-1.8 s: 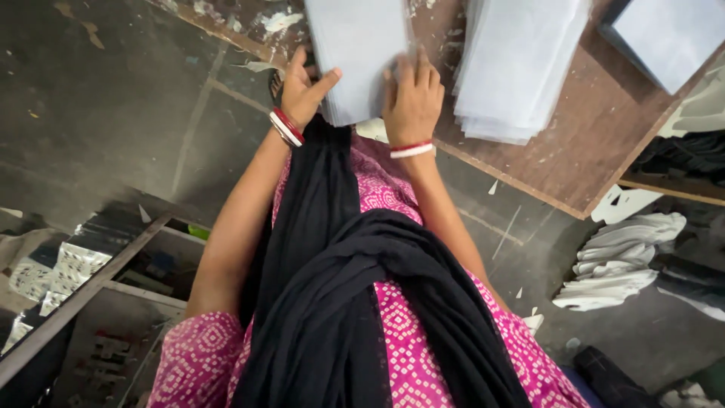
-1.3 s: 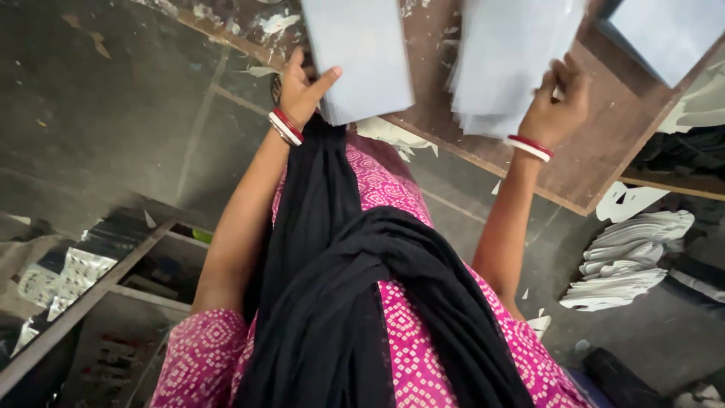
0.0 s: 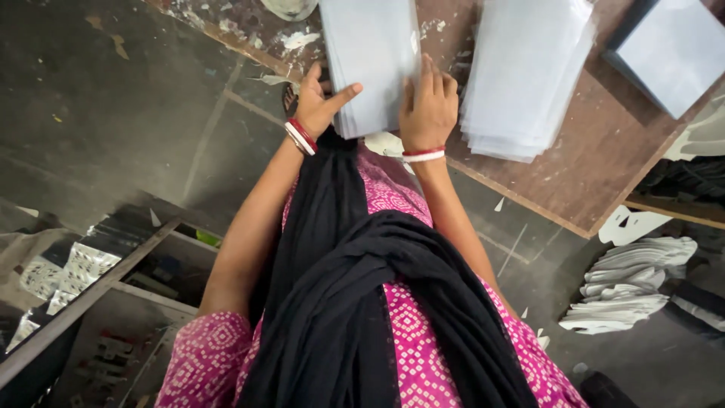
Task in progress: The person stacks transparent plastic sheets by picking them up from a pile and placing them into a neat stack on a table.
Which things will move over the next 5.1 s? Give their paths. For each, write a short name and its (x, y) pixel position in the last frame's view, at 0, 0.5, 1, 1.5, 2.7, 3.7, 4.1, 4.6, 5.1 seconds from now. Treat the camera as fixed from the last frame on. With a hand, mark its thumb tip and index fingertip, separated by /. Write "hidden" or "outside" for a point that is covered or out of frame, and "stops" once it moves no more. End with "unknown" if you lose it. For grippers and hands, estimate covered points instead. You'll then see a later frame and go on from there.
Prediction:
right hand: (408, 79)/(424, 59) (483, 82)/(499, 62) (423, 80)/(431, 55) (473, 87)/(473, 71) (529, 83)/(540, 80) (425, 85)/(437, 67) (527, 87)/(545, 73) (522, 86)/(535, 75) (448, 69)/(451, 62)

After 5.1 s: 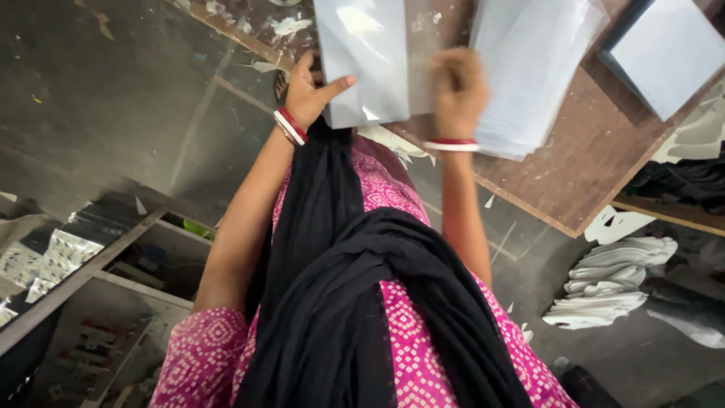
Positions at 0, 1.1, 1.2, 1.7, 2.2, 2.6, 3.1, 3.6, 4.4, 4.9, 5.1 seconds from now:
stack of translucent plastic sheets: (364, 54) (370, 54) (371, 54) (368, 56) (368, 56) (364, 57) (368, 62) (361, 66) (356, 69) (341, 74) (339, 73)
left hand: (351, 82)/(337, 52) (344, 81)/(338, 53) (346, 83)/(340, 55) (347, 84)/(339, 55) (351, 85)/(341, 55) (352, 83)/(340, 55) (350, 88)/(341, 64) (341, 100)/(334, 78) (337, 101)/(331, 84) (328, 103)/(318, 89) (327, 104)/(318, 87)
right hand: (451, 67)/(454, 60) (500, 80)/(513, 63) (429, 74)/(446, 58) (536, 80)/(548, 60) (481, 79)/(502, 58) (408, 94)/(413, 67) (393, 85)/(411, 60) (475, 66)/(503, 30) (482, 67)/(496, 36) (414, 95)/(411, 87) (463, 62)/(474, 47)

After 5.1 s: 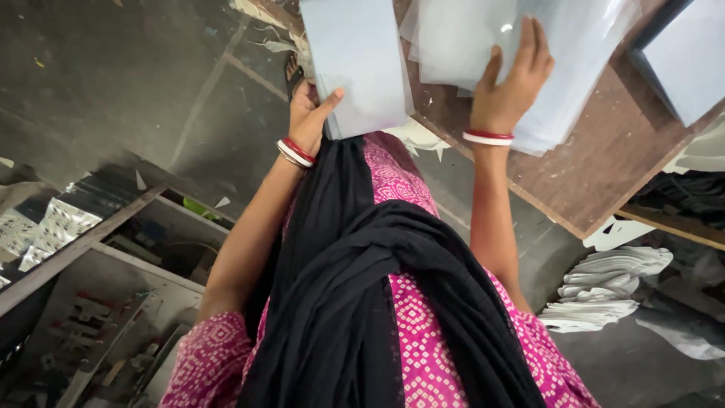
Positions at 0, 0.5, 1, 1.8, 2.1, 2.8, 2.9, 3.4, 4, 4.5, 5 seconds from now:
stack of translucent plastic sheets: (355, 63) (354, 64) (355, 66) (354, 67) (355, 68) (353, 71) (353, 71) (354, 73) (353, 74) (353, 74) (555, 122)
left hand: (341, 93)/(332, 76) (340, 91)/(331, 81) (344, 92)/(339, 72) (339, 93)/(335, 72) (342, 95)/(335, 75) (344, 100)/(332, 74) (345, 99)/(333, 75) (343, 102)/(342, 85) (341, 103)/(337, 84) (341, 103)/(336, 80) (482, 143)/(487, 101)
right hand: (483, 60)/(494, 44) (458, 77)/(456, 59) (399, 110)/(401, 82) (432, 92)/(430, 75) (426, 98)/(428, 83) (405, 100)/(419, 80) (398, 106)/(409, 86) (408, 110)/(415, 91) (451, 82)/(462, 63) (473, 69)/(487, 54) (562, 161)/(569, 163)

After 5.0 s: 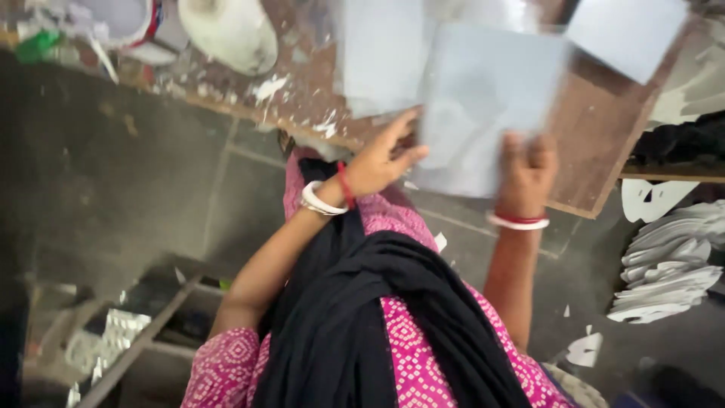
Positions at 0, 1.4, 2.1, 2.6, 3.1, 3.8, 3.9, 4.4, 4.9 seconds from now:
stack of translucent plastic sheets: (489, 111) (680, 48) stops
thick bundle of clear plastic sheets: (391, 54) (482, 88) (484, 81) (471, 78) (467, 86) (431, 58) (417, 55) (427, 90) (428, 105)
left hand: (417, 151)/(413, 114) (394, 91)/(371, 53) (400, 96)/(392, 56) (405, 95)/(397, 54) (406, 97)/(400, 56) (395, 86)/(381, 62) (387, 86)/(381, 67) (391, 105)/(384, 86) (401, 137)/(388, 110)
right hand: (510, 143)/(519, 143) (531, 97)/(545, 106) (505, 97)/(526, 93) (488, 91)/(497, 76) (476, 103)/(485, 68) (409, 84)/(458, 47) (389, 83)/(446, 41) (459, 121)/(449, 99) (418, 144)/(429, 121)

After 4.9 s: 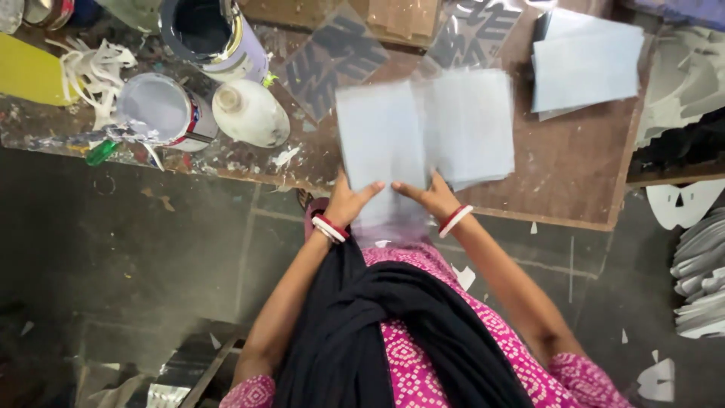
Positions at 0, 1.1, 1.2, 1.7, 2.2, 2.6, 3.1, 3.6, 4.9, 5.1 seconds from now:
thick bundle of clear plastic sheets: (383, 156) (315, 148) (267, 178) (357, 167) (374, 161) (378, 170) (378, 129) outside (463, 8) (463, 8)
thinner bundle of clear plastic sheets: (469, 125) (469, 125) (469, 125) (469, 125) (469, 125) (469, 125) (469, 125) (469, 125) (453, 141) (455, 133)
left hand: (381, 182)/(368, 161) (367, 147)/(322, 113) (367, 151)/(309, 105) (373, 159)/(337, 112) (374, 157)/(315, 93) (368, 183)/(350, 149) (364, 168)/(346, 148) outside (429, 161)/(404, 128) (427, 153)/(410, 121)
right hand: (396, 186)/(405, 165) (380, 143)/(408, 116) (383, 150)/(425, 94) (388, 170)/(432, 99) (378, 165)/(391, 122) (392, 152)/(397, 139) (391, 170)/(400, 152) outside (467, 139)/(478, 148) (466, 133)/(477, 124)

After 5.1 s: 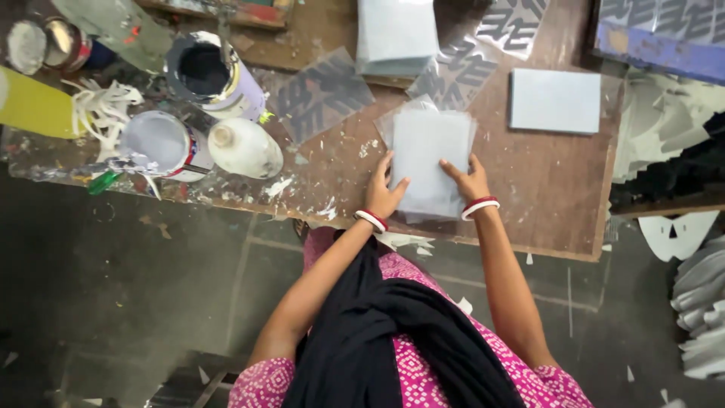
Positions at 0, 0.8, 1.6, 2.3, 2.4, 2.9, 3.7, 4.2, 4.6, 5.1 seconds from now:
thinner bundle of clear plastic sheets: (431, 161) (429, 160) (391, 154) (403, 56) (404, 34) (410, 56) (410, 56) (410, 56) (410, 56) hidden
neat stack of pale plastic sheets: (555, 101) (555, 101) (555, 101) (555, 101) (555, 101) (570, 121) (561, 183) (516, 219) (404, 211) (346, 193)
left hand: (408, 180)/(391, 152) (397, 185)/(391, 173) (383, 167)/(358, 132) (378, 83)/(350, 56) (379, 40)/(350, 15) (435, 67)/(430, 54) (532, 194)/(524, 157) (483, 223)/(481, 214) (383, 231)/(378, 211) (331, 214)/(323, 197)
right hand: (442, 162)/(453, 153) (427, 161)/(441, 137) (393, 163)/(418, 134) (421, 84)/(432, 58) (419, 41)/(429, 20) (512, 117)/(515, 117) (546, 208)/(550, 220) (519, 238)/(532, 246) (427, 227)/(446, 212) (425, 194)/(430, 189)

